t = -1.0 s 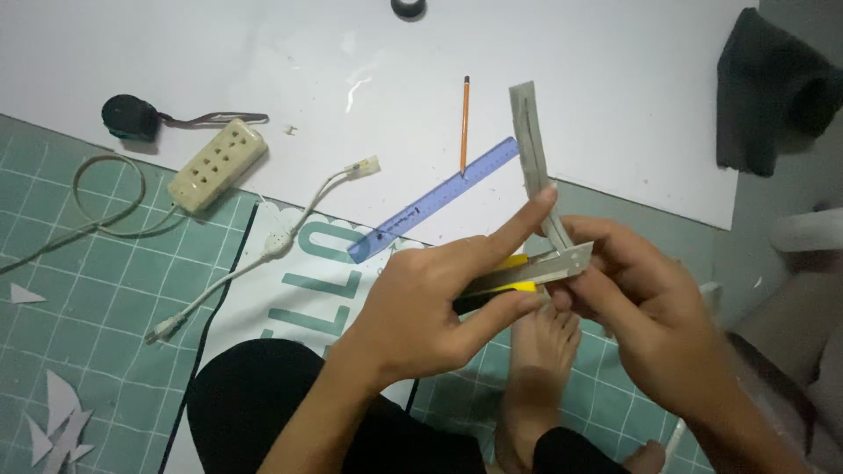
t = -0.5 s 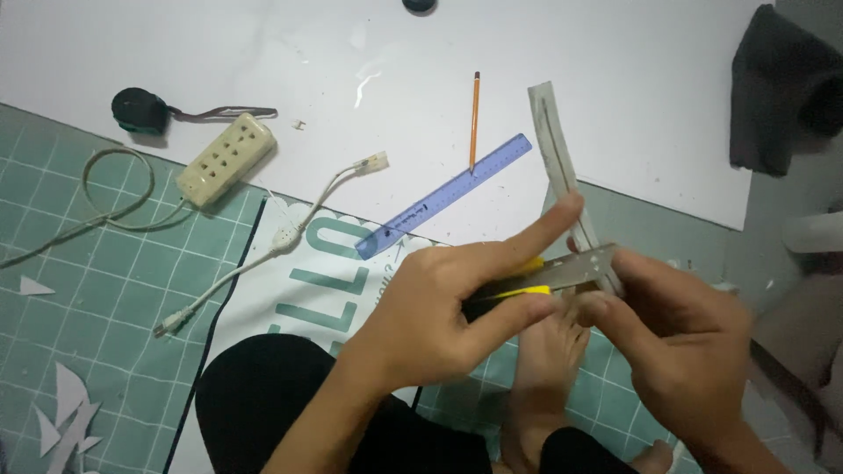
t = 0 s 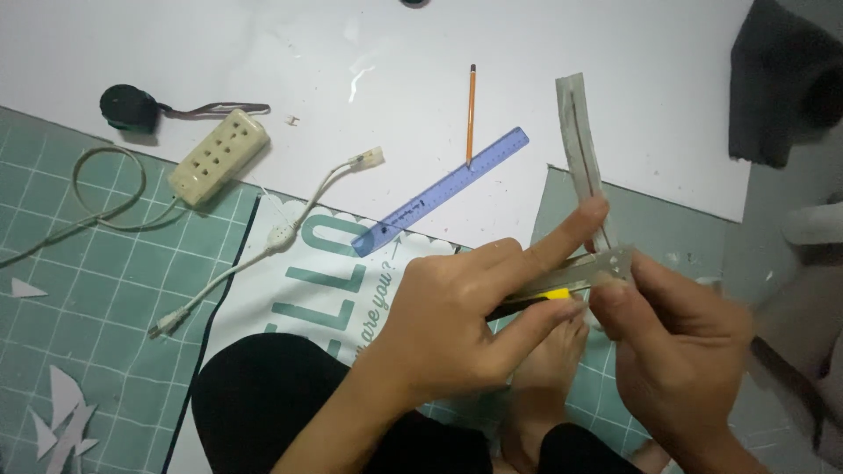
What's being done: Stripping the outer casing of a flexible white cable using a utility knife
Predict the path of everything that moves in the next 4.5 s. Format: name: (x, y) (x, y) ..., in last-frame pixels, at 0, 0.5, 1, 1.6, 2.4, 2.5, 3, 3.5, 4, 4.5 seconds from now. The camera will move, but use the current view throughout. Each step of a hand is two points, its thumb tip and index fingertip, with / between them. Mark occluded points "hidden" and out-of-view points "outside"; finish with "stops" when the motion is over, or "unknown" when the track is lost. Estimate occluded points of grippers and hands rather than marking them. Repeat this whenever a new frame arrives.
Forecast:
yellow and black utility knife: (547, 284) (554, 277) (496, 222) (498, 227) (439, 219) (460, 228) (488, 245) (494, 276) (535, 289) (542, 291)
flat white flexible cable: (599, 230) (607, 231) (547, 237) (547, 235) (521, 221) (526, 217) (547, 228) (572, 221) (571, 204) (577, 202)
left hand: (573, 303)/(592, 204) (576, 293)/(594, 208) (551, 256)/(530, 162) (559, 266)/(535, 164) (503, 221)/(463, 136) (525, 240)/(474, 139) (550, 268)/(507, 147) (535, 284)/(503, 153) (546, 306)/(573, 219) (548, 311)/(576, 226)
right hand: (611, 289)/(598, 258) (620, 276)/(595, 277) (583, 297)/(542, 275) (564, 308)/(554, 297) (575, 324)/(554, 299) (571, 323)/(551, 294) (565, 314)/(557, 279) (588, 295)/(589, 257) (605, 326)/(566, 293) (603, 303)/(583, 302)

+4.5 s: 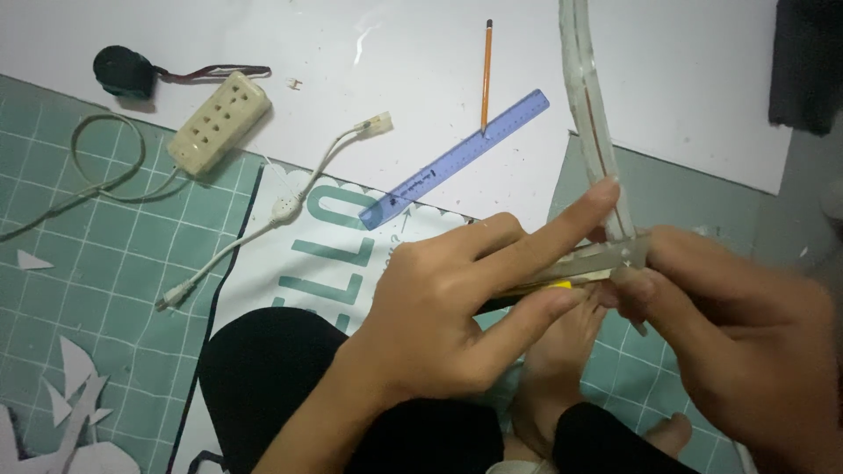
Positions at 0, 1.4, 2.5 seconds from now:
left hand: (567, 295)/(602, 198) (573, 308)/(614, 208) (586, 305)/(618, 201)
right hand: (628, 285)/(606, 284) (625, 292)/(616, 270) (645, 284)/(624, 234)

